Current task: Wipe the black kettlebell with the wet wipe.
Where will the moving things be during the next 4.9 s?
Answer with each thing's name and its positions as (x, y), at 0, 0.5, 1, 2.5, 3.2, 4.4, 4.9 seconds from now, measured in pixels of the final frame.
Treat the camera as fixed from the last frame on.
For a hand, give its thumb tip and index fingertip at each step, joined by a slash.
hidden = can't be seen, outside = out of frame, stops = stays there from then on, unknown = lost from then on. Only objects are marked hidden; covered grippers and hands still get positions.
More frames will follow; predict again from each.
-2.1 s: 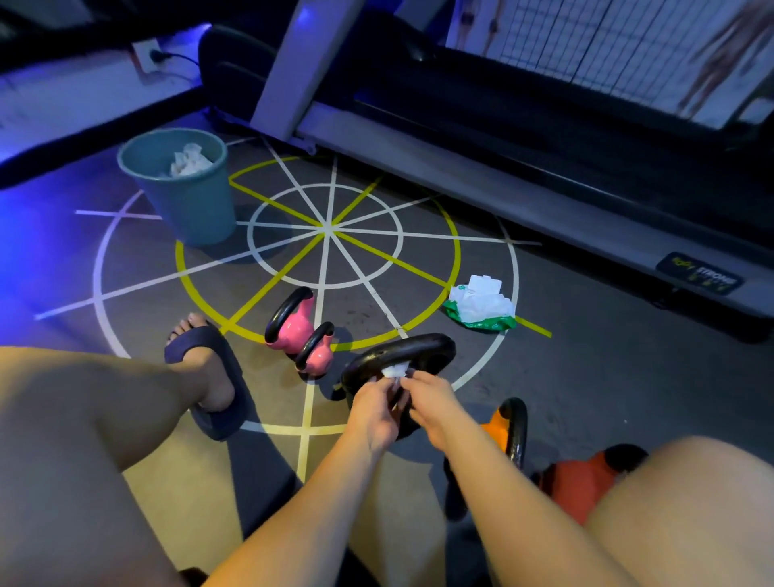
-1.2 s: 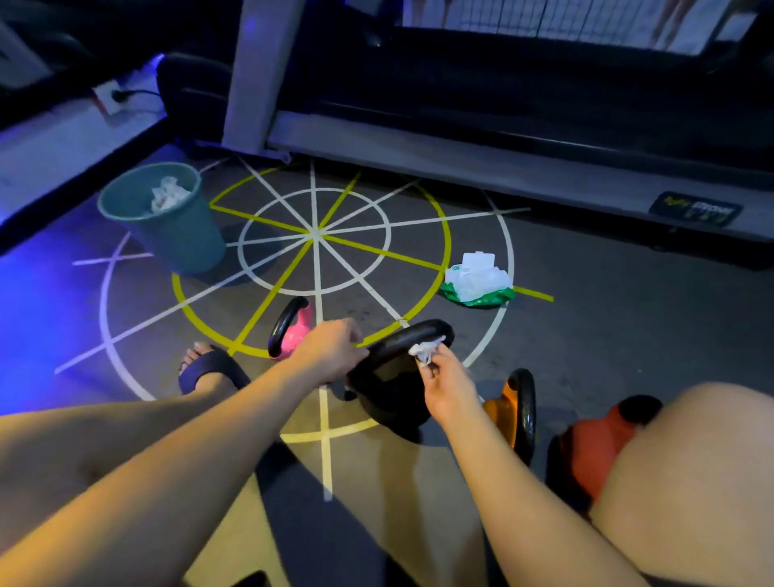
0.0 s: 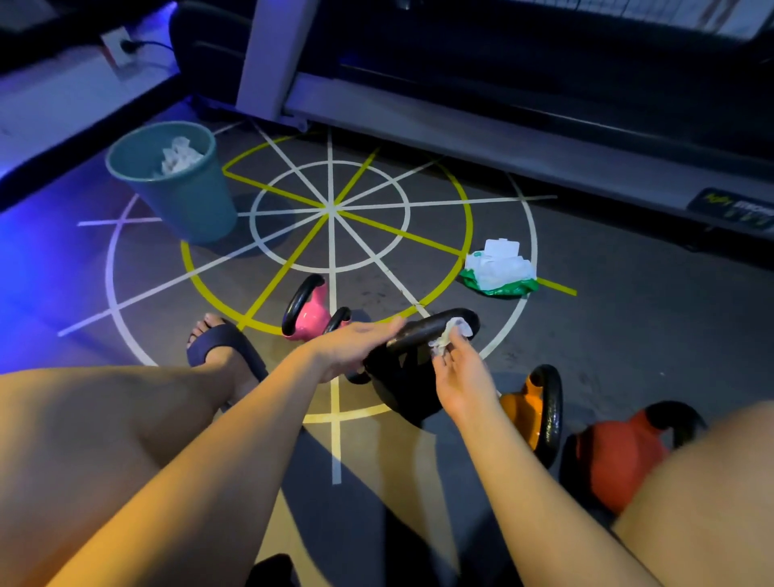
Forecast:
white wet wipe: (450, 334) (398, 364) (445, 344) (418, 359) (403, 370) (401, 371) (408, 360)
left hand: (406, 320)/(409, 323) (410, 336)/(403, 309) (405, 336)/(398, 316) (406, 333)/(396, 329) (405, 332)/(391, 325) (404, 331)/(388, 310) (405, 332)/(386, 312)
right hand: (447, 332)/(442, 324) (395, 369)/(392, 345) (445, 344)/(444, 332) (425, 357)/(425, 354) (401, 369)/(407, 351) (402, 373)/(397, 371) (420, 363)/(418, 347)

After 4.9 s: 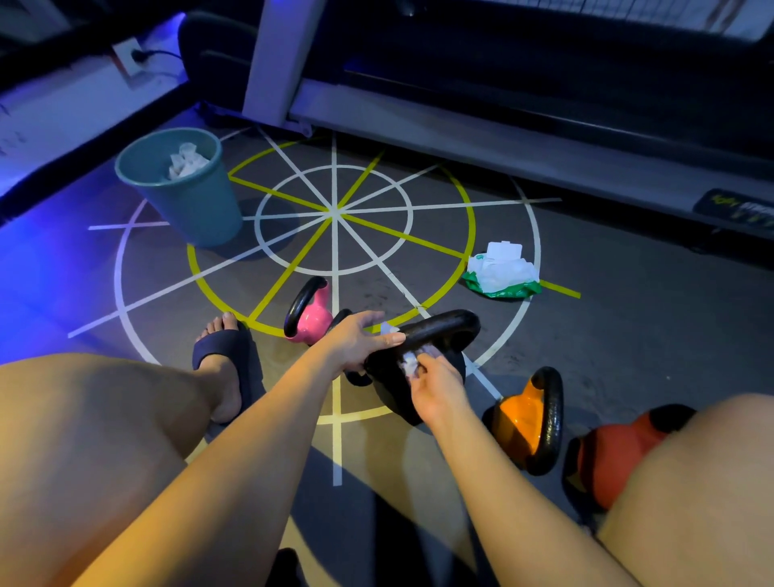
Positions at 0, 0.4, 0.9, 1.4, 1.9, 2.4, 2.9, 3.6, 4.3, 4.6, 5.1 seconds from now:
white wet wipe: (408, 361) (451, 345) (445, 344) (448, 344) (452, 345) (452, 338) (402, 371) (513, 346) (482, 317) (490, 300) (476, 321)
black kettlebell: (420, 364) (416, 365) (417, 364) (421, 365) (419, 367) (416, 365) (418, 363) (420, 367) (431, 356) stops
left hand: (404, 333)/(386, 313) (405, 333)/(389, 313) (410, 337)/(395, 308) (434, 342)/(439, 311) (437, 340)/(440, 307) (409, 344)/(409, 320) (400, 346)/(408, 321) (436, 328)/(424, 323) (428, 302)/(414, 335) stops
right hand: (419, 364)/(418, 348) (446, 351)/(444, 347) (446, 349)/(442, 339) (444, 346)/(446, 343) (451, 348)/(449, 343) (445, 344)/(456, 338) (399, 368)/(390, 363) (505, 328)/(534, 351) (494, 313)/(485, 315) (506, 295)/(493, 304) (489, 334)/(479, 344)

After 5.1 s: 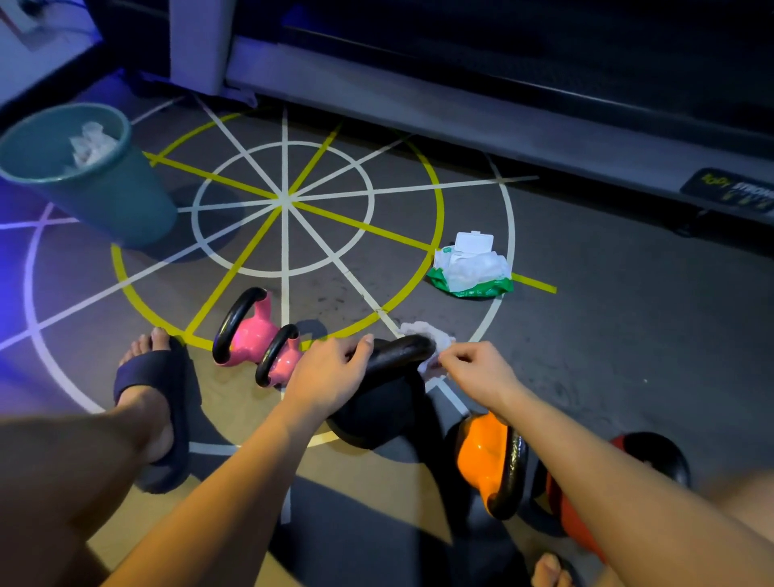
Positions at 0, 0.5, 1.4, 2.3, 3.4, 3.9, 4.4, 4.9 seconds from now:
white wet wipe: (431, 345) (442, 352) (410, 348) (422, 368) (409, 377) (428, 372) (428, 369) (414, 379)
left hand: (369, 331)/(355, 371) (368, 333)/(360, 370) (367, 331)/(356, 366) (371, 333)/(379, 352) (368, 331)/(368, 356) (370, 332)/(363, 361) stops
right hand: (445, 362)/(435, 372) (437, 376)/(440, 342) (389, 372)/(405, 357) (425, 386)/(408, 339) (414, 374)/(405, 351) (440, 402)/(409, 336) (415, 383)/(412, 345) (401, 381)/(403, 354)

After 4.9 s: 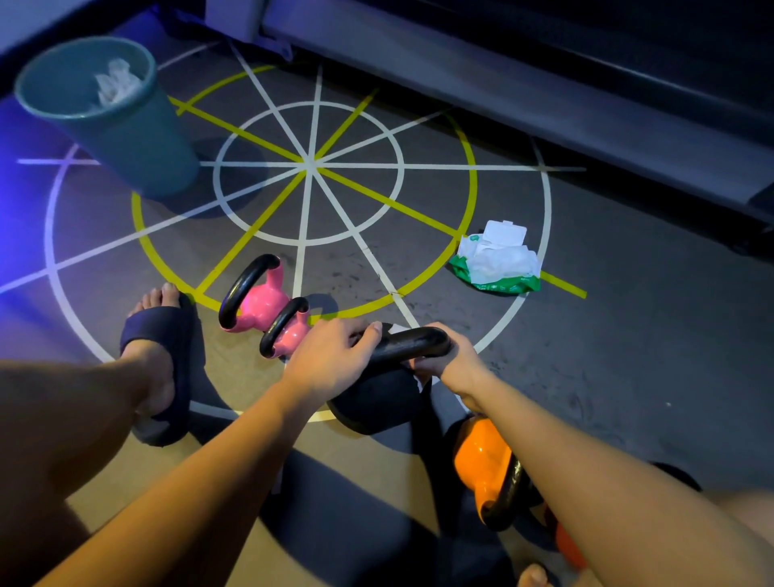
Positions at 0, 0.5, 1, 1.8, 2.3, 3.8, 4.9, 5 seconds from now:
white wet wipe: (422, 373) (432, 360) (442, 347) (442, 355) (433, 350) (383, 353) (368, 358) (369, 363)
black kettlebell: (380, 381) (379, 385) (379, 386) (376, 385) (378, 383) (374, 389) (366, 401) (367, 405)
left hand: (378, 318)/(370, 348) (381, 320)/(375, 353) (380, 319)/(374, 354) (380, 319)/(375, 345) (379, 319)/(372, 348) (340, 321)/(365, 324) (325, 407)/(319, 371) (326, 406)/(318, 362)
right hand: (408, 373)/(414, 345) (427, 368)/(416, 337) (452, 364)/(434, 323) (446, 353)/(426, 319) (417, 370)/(417, 335) (400, 367)/(389, 355) (387, 366)/(371, 357) (391, 371)/(375, 358)

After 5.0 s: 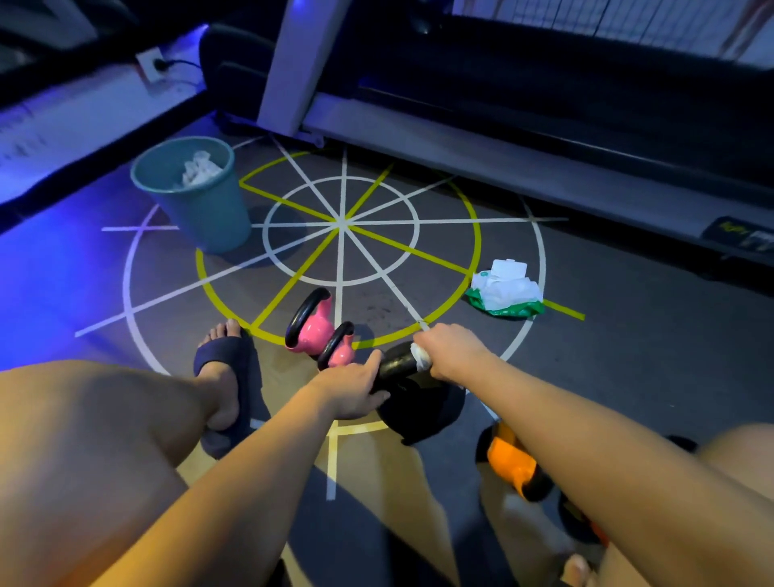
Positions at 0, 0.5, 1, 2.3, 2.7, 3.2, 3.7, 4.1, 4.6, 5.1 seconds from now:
white wet wipe: (420, 357) (403, 360) (425, 352) (415, 356) (436, 349) (447, 349) (405, 358) (425, 354) (389, 366) (412, 357)
black kettlebell: (420, 393) (417, 388) (418, 388) (424, 389) (428, 385) (434, 384) (427, 384) (423, 388) stops
left hand: (388, 394)/(376, 362) (383, 385)/(378, 355) (386, 386)/(373, 371) (418, 373)/(398, 322) (453, 362)/(425, 301) (443, 358)/(445, 300) (410, 371)/(402, 329) (416, 358)/(411, 289) (396, 378)/(381, 313) (404, 364)/(391, 301)
right hand: (438, 361)/(423, 354) (410, 364)/(407, 345) (430, 364)/(428, 351) (460, 374)/(451, 324) (464, 360)/(451, 340) (461, 364)/(456, 335) (446, 363)/(441, 337) (450, 358)/(443, 350) (450, 364)/(442, 350) (449, 364)/(441, 352)

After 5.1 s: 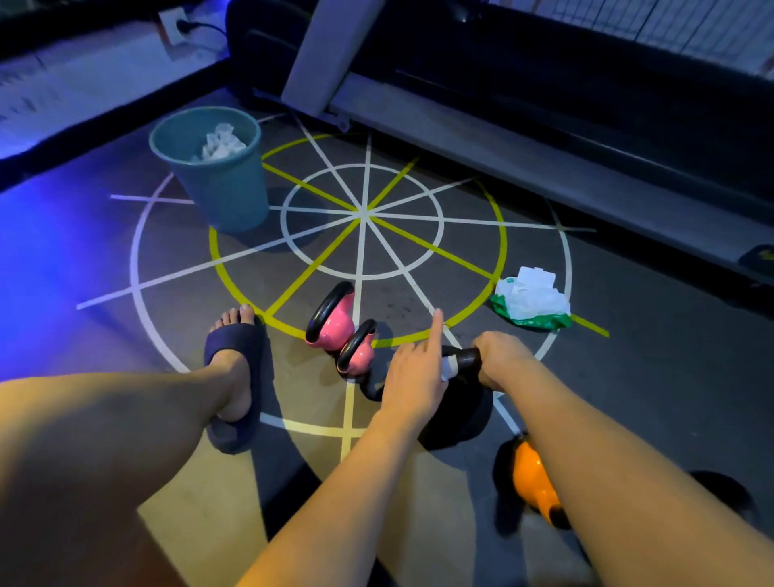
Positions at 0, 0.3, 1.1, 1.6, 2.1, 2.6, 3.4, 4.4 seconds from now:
white wet wipe: (449, 367) (420, 375) (406, 384) (406, 378) (408, 371) (410, 361) (424, 400) (393, 375)
left hand: (437, 373)/(431, 305) (429, 386)/(408, 322) (433, 397)/(419, 372) (435, 386)/(419, 365) (438, 380)/(418, 360) (432, 388)/(415, 358) (438, 386)/(421, 371) (396, 382)/(396, 375)
right hand: (485, 377)/(476, 363) (489, 374)/(476, 361) (487, 371)/(474, 355) (488, 371)/(477, 355) (486, 369)/(474, 356) (490, 370)/(475, 356) (490, 369)/(476, 357) (497, 407)/(491, 323)

